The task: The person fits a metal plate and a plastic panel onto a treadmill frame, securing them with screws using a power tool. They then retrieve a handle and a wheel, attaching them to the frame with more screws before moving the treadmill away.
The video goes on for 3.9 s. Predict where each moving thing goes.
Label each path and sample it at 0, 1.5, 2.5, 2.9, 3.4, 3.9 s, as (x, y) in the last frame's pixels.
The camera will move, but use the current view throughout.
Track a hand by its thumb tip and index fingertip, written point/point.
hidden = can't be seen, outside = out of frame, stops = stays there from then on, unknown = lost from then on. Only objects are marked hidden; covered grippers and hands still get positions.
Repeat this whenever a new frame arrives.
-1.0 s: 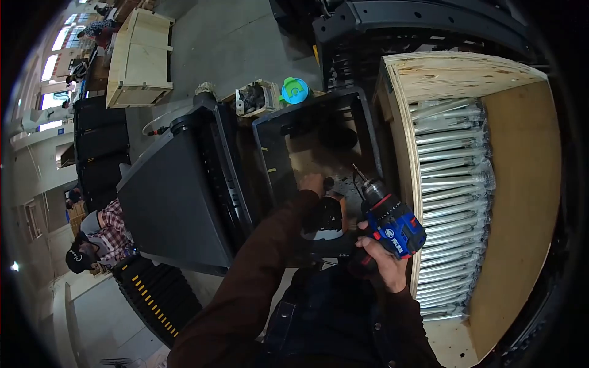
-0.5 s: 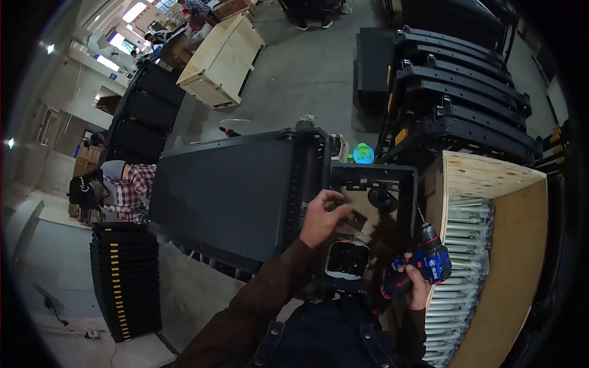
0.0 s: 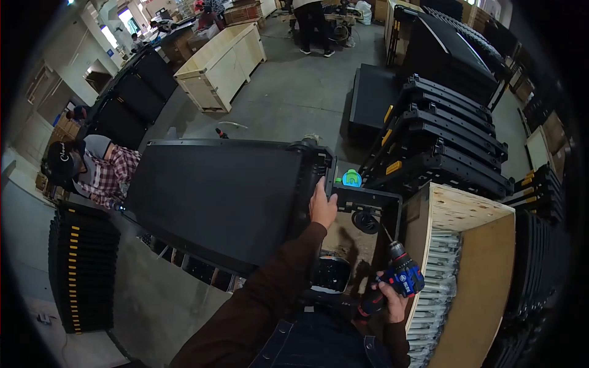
blue and black cordless drill: (399, 276) (338, 164) (330, 268) hidden hidden hidden
left hand: (332, 195)/(322, 180) (332, 199)/(323, 184) (207, 260)/(195, 245) (195, 264)/(185, 249) (194, 273)/(190, 254) (178, 237)/(175, 221)
right hand: (382, 285)/(390, 267) (349, 182)/(350, 175) (326, 274)/(340, 262) (296, 270)/(305, 263) (242, 311)/(245, 307) (245, 280)/(239, 273)

